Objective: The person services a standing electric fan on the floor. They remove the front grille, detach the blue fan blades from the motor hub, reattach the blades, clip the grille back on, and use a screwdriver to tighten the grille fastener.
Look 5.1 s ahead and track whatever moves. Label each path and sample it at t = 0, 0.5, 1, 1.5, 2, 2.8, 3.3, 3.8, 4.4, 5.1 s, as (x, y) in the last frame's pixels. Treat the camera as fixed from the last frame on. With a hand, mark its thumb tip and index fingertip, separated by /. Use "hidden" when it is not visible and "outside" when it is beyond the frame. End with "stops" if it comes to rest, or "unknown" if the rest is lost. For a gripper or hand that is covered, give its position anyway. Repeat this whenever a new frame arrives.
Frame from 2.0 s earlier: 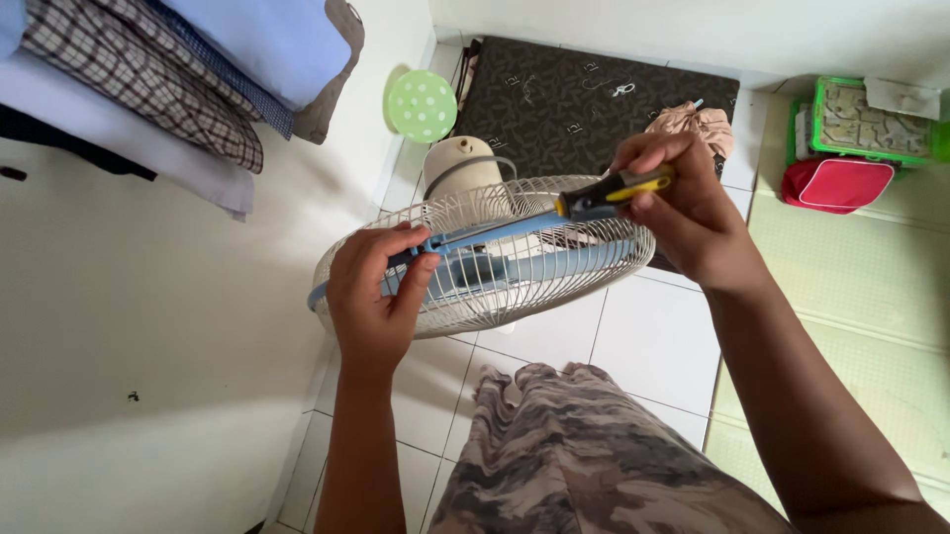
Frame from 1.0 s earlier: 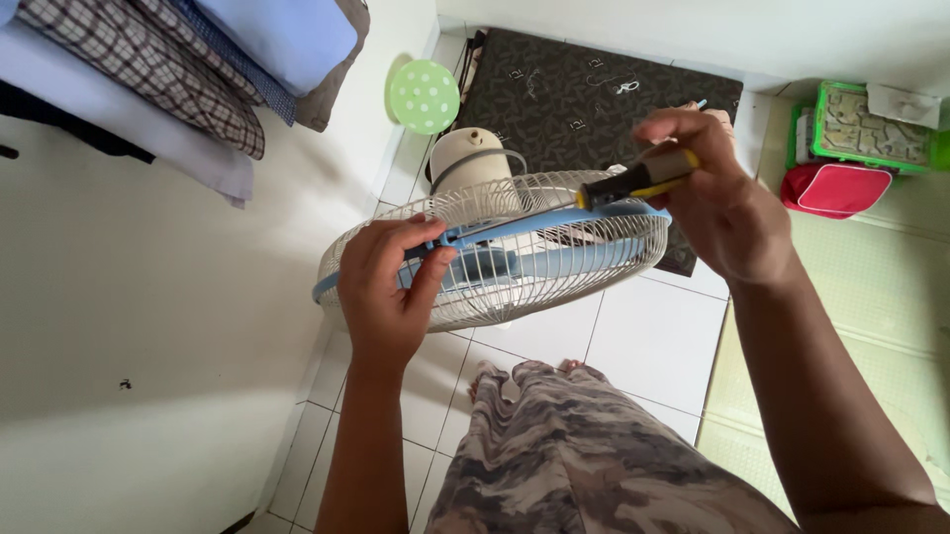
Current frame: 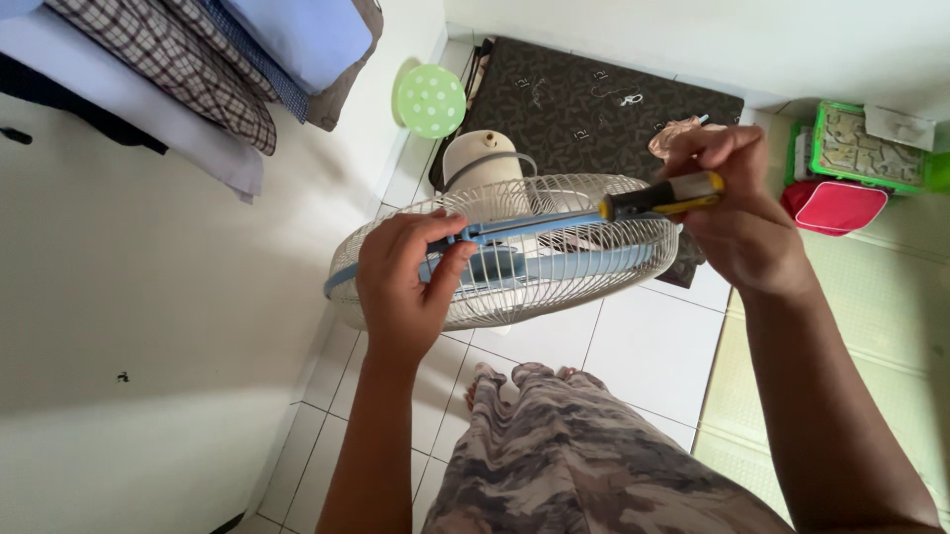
right hand: (706, 223)/(717, 167) (683, 171)/(662, 158) (717, 148)/(674, 177) (688, 162)/(663, 181) (704, 172)/(687, 198) (738, 173)/(697, 154) (732, 170)/(690, 172) (681, 216)/(694, 175) (721, 179)/(664, 181) (665, 230)/(686, 194)

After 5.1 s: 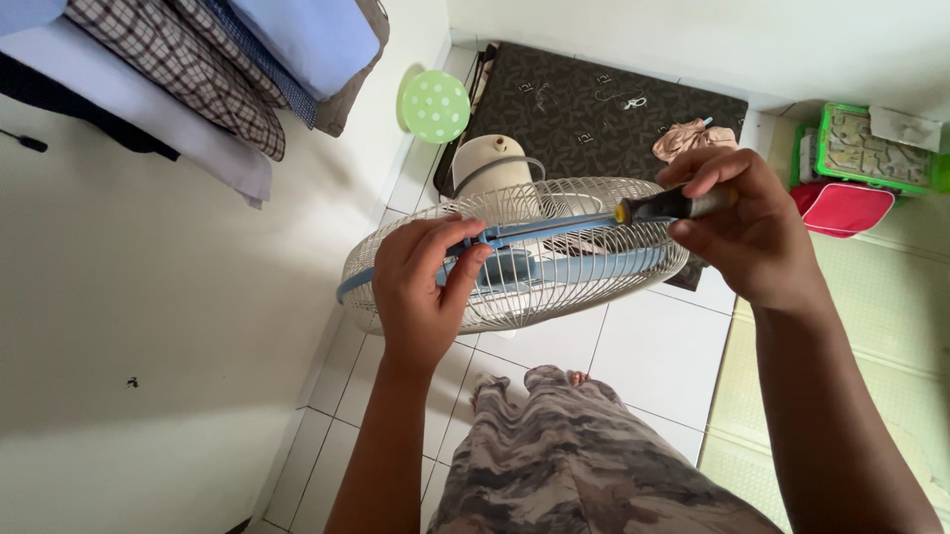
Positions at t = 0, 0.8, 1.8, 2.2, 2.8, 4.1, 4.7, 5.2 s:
black and yellow screwdriver: (638, 211) (634, 217) (634, 200) (638, 200) (639, 189) (636, 197) (643, 198) (642, 212)
left hand: (484, 246)/(475, 227) (488, 248)/(476, 228) (490, 249)/(481, 229) (490, 246)/(479, 229) (493, 245)/(482, 228) (491, 245)/(484, 226) (500, 242)/(492, 226) (498, 243)/(494, 233)
right hand: (677, 233)/(698, 196) (689, 194)/(678, 193) (701, 188)/(696, 171) (719, 210)/(733, 163) (716, 169)/(725, 142) (729, 167)/(714, 155) (753, 169)/(723, 167) (722, 214)/(732, 178)

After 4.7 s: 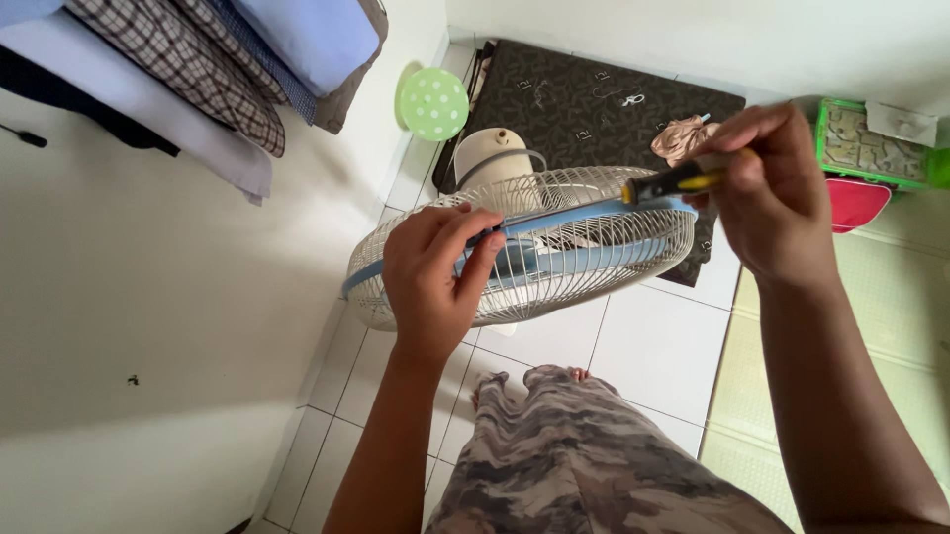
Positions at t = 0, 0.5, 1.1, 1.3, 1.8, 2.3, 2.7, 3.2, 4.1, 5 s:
black and yellow screwdriver: (643, 188) (643, 202) (626, 205) (626, 204) (616, 207) (610, 214) (626, 205) (619, 200) (633, 186) (627, 202)
left hand: (502, 233)/(493, 217) (500, 234)/(495, 223) (495, 238)/(492, 225) (492, 230)/(488, 221) (490, 235)/(485, 226) (487, 235)/(483, 226) (489, 235)/(482, 224) (478, 244)/(464, 221) (490, 239)/(477, 220) (487, 239)/(471, 222)
right hand: (752, 158)/(722, 157) (722, 204)/(732, 167) (709, 148)/(684, 183) (713, 175)/(703, 161) (688, 181)/(668, 177) (676, 212)/(662, 204) (689, 215)/(694, 176) (690, 199)/(689, 170) (704, 165)/(696, 150) (695, 156)/(683, 187)

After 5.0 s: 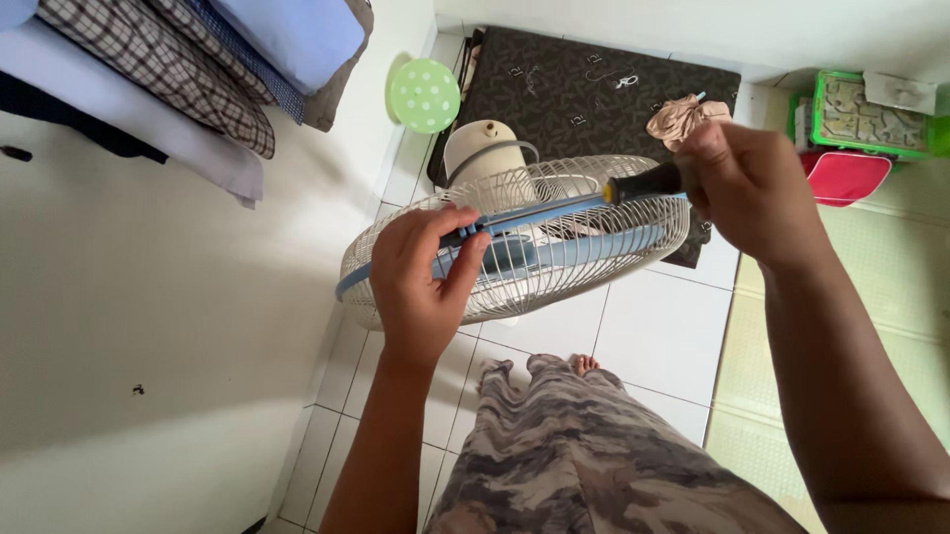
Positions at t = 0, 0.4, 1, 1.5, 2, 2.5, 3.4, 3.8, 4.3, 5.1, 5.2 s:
black and yellow screwdriver: (625, 188) (627, 191) (628, 193) (635, 201) (635, 206) (646, 206) (644, 205) (650, 215) (742, 212) (778, 208) (762, 211)
left hand: (485, 234)/(468, 218) (485, 235)/(468, 219) (485, 232)/(469, 217) (488, 242)/(470, 222) (485, 233)/(467, 213) (488, 233)/(473, 216) (493, 237)/(476, 214) (490, 242)/(475, 212) (364, 289)/(347, 270) (317, 302)/(335, 270) (339, 294)/(355, 263)
right hand: (692, 139)/(681, 171) (679, 192)/(669, 175) (681, 196)/(679, 174) (667, 214)/(678, 176) (688, 230)/(690, 178) (693, 151)/(688, 203) (684, 224)/(694, 188) (696, 187)/(683, 214) (697, 234)/(730, 205) (722, 199)/(726, 204) (711, 182)/(707, 182)

